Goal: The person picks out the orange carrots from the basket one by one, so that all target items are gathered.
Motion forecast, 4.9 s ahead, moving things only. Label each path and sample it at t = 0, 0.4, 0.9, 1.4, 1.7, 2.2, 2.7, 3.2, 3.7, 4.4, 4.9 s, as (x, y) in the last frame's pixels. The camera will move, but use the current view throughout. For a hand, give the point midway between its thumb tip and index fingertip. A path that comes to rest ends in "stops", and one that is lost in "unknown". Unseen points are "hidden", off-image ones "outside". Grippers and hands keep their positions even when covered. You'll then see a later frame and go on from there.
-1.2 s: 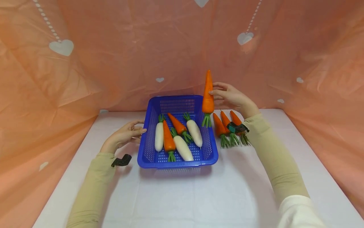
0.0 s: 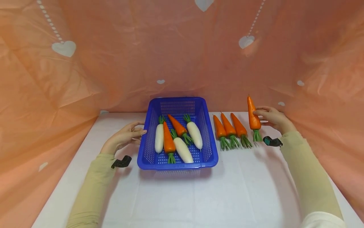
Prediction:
orange carrot: (254, 119) (255, 126) (252, 128) (248, 128) stops
right hand: (252, 110) (253, 120) (248, 122) (244, 121) (245, 122) (252, 128) (259, 126) (254, 130) (257, 126) (233, 108) (196, 106)

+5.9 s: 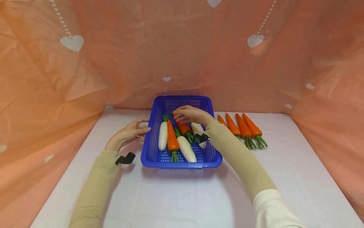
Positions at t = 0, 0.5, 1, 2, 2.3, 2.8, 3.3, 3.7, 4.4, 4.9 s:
orange carrot: (172, 139) (172, 139) (172, 139) (171, 137) (170, 137) (170, 137) (183, 120) (205, 103) (264, 96) (276, 119)
right hand: (172, 113) (168, 117) (167, 117) (164, 124) (165, 133) (166, 134) (177, 118) (202, 97) (263, 93) (275, 116)

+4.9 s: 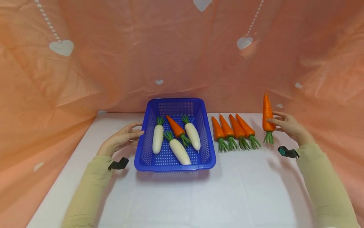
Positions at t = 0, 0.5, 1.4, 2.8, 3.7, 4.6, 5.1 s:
orange carrot: (268, 118) (263, 124) (254, 127) stops
right hand: (267, 115) (261, 123) (254, 126) (222, 101) (173, 114) (171, 125) (170, 128)

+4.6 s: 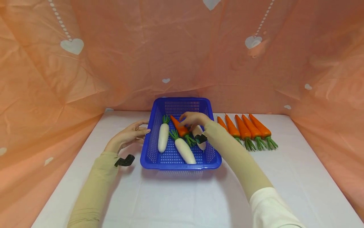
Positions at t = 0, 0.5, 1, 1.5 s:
orange carrot: (181, 128) (181, 129) (181, 128) (191, 113)
right hand: (177, 124) (175, 127) (176, 127) (187, 110)

